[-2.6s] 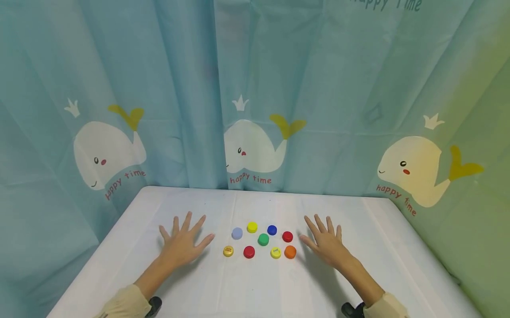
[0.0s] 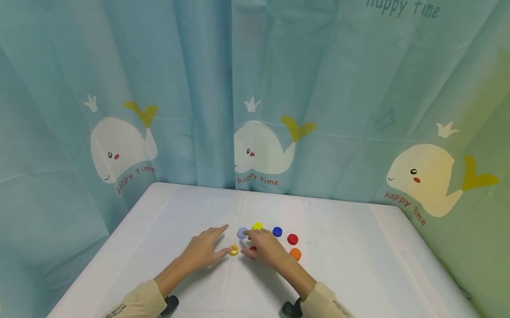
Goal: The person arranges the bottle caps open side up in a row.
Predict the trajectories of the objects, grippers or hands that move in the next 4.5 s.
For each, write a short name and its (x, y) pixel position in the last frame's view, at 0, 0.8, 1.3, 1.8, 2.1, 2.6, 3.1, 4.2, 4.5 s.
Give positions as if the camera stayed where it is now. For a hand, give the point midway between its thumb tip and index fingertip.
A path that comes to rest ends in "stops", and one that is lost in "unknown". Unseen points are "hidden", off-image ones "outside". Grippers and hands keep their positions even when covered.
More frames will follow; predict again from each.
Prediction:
left hand: (229, 239) (224, 252) (227, 253) (229, 254) (228, 255) (230, 253) (230, 255) (229, 249) (228, 250)
right hand: (242, 244) (239, 248) (236, 250) (235, 252) (234, 252) (232, 251) stops

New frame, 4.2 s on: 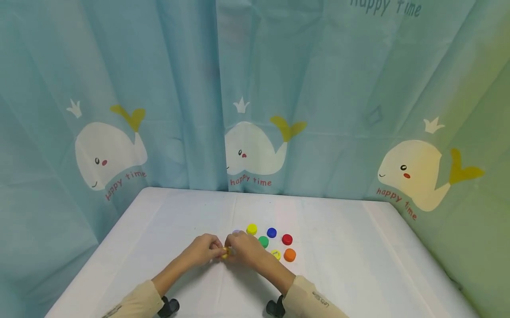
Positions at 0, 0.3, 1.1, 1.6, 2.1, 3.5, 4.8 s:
gold bottle cap: (226, 253) (227, 248) (222, 253) (222, 261) (226, 275) (228, 284) (228, 283)
left hand: (223, 253) (222, 254) (220, 256) (219, 264) (221, 279) (225, 284) (225, 235)
right hand: (225, 252) (225, 251) (224, 258) (224, 264) (231, 280) (231, 285) (241, 234)

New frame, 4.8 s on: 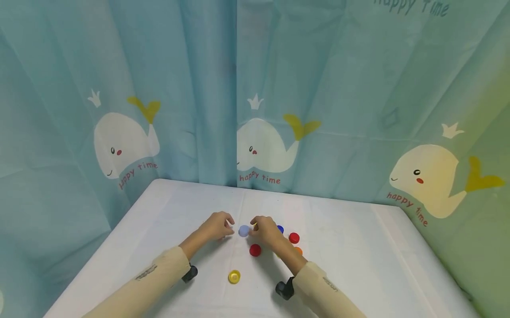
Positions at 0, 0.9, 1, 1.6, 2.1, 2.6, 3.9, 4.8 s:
pale blue bottle cap: (244, 231) (245, 230) (244, 229) (244, 227) (244, 223) (246, 224) (254, 232) (255, 248)
left hand: (233, 230) (241, 233) (242, 233) (241, 230) (242, 224) (244, 224) (251, 233) (255, 247)
right hand: (249, 230) (244, 233) (244, 233) (243, 231) (245, 227) (245, 227) (253, 236) (258, 253)

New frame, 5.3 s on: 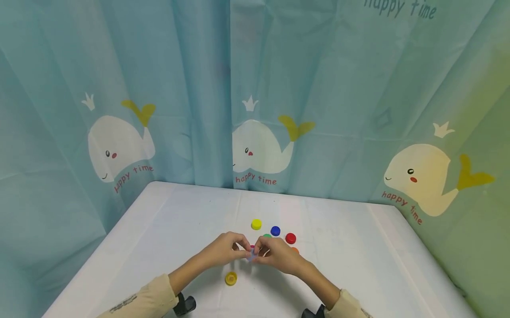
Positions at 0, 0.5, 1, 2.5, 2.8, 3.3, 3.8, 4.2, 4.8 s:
pale blue bottle cap: (252, 255) (253, 257) (251, 268) (247, 278) stops
left hand: (250, 254) (250, 258) (246, 268) (241, 268) (239, 244) (243, 222) (249, 221) (250, 226) (252, 225)
right hand: (254, 260) (252, 262) (251, 272) (251, 275) (259, 251) (262, 222) (258, 224) stops

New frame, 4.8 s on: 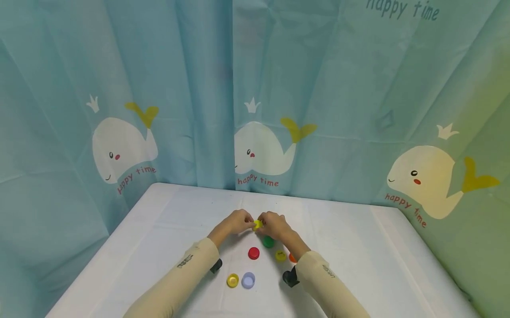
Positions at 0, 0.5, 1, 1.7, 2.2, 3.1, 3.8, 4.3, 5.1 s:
plain yellow bottle cap: (257, 224) (258, 221) (258, 218) (259, 224) (264, 231) (270, 254) (267, 269) (265, 273) (265, 279)
left hand: (254, 227) (255, 222) (255, 217) (257, 223) (261, 231) (267, 257) (265, 270) (264, 274) (264, 280)
right hand: (257, 228) (256, 224) (256, 221) (259, 225) (264, 236) (271, 259) (271, 274) (268, 280) (268, 287)

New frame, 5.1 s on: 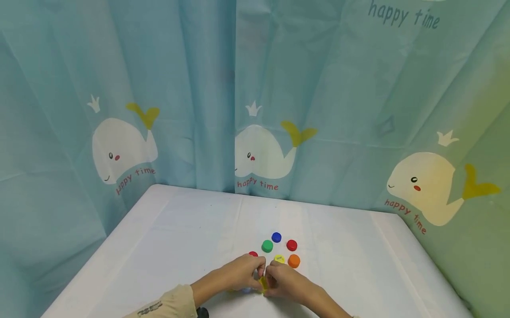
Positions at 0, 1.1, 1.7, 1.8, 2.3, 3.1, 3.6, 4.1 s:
red bottle cap: (253, 255) (253, 255) (252, 256) (253, 256) (252, 256) (257, 250) (262, 246) (271, 247)
left hand: (262, 285) (248, 257) (249, 261) (249, 262) (249, 261) (257, 253) (259, 248) (268, 248)
right hand: (266, 292) (260, 260) (253, 260) (253, 261) (251, 261) (255, 255) (260, 249) (270, 251)

